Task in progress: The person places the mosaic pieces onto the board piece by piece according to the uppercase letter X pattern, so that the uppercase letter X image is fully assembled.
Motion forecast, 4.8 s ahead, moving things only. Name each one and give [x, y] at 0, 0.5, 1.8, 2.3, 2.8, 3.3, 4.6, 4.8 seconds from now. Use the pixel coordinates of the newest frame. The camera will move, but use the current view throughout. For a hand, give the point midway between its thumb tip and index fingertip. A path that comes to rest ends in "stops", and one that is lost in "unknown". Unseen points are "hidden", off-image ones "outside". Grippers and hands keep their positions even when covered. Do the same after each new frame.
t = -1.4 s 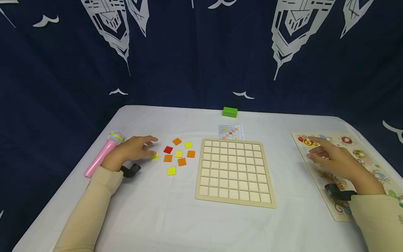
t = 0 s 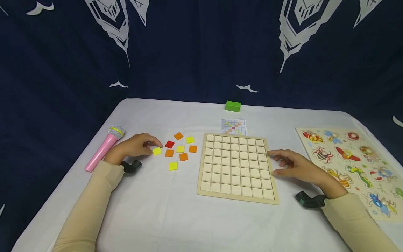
yellow square mosaic tile: [157, 151] [157, 150] [173, 141] [187, 137] [200, 140] [210, 142] [218, 144] [218, 145]
left hand: [161, 151] [159, 150] [174, 143] [189, 140] [202, 141] [213, 143] [220, 145] [220, 143]

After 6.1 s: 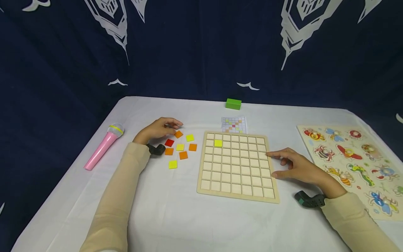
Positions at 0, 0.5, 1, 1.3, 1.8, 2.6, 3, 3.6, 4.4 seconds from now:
orange square mosaic tile: [178, 134] [178, 134] [179, 134] [178, 131] [181, 126] [203, 127] [219, 129] [237, 138] [251, 144]
left hand: [182, 129] [181, 134] [181, 134] [181, 132] [184, 128] [205, 128] [221, 131] [240, 138] [256, 144]

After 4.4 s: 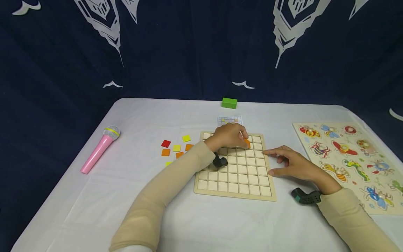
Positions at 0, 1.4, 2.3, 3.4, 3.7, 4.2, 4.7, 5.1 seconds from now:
yellow square mosaic tile: [186, 139] [186, 139] [186, 139] [186, 139] [186, 139] [186, 137] [188, 134] [196, 134]
left hand: [252, 143] [245, 140] [215, 135] [189, 135] [189, 138] [189, 139] [191, 135] [199, 135]

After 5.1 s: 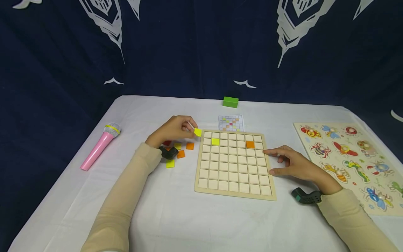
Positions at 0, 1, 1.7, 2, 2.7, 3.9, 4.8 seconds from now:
yellow square mosaic tile: [198, 132] [219, 148] [225, 149] stops
left hand: [200, 133] [221, 148] [226, 150] [226, 150] [225, 148] [194, 143] [194, 145]

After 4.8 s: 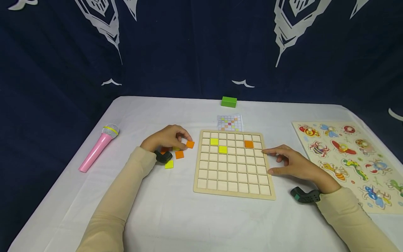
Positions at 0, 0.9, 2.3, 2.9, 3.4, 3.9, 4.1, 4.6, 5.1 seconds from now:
orange square mosaic tile: [190, 144] [199, 141] [233, 147] [239, 149] stops
left hand: [193, 146] [201, 142] [237, 148] [244, 151] [244, 152] [244, 153] [243, 152] [239, 148] [221, 147]

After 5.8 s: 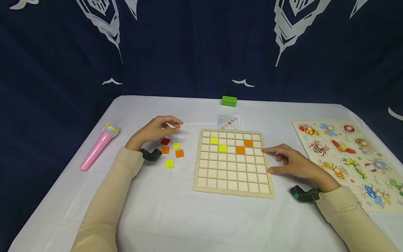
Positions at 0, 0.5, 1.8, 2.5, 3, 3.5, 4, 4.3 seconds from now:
red square mosaic tile: [166, 141] [166, 141] [169, 132] [190, 136] [204, 145] [219, 151] [227, 154] [230, 156]
left hand: [184, 128] [169, 136] [172, 134] [192, 138] [207, 147] [222, 153] [230, 156] [233, 157]

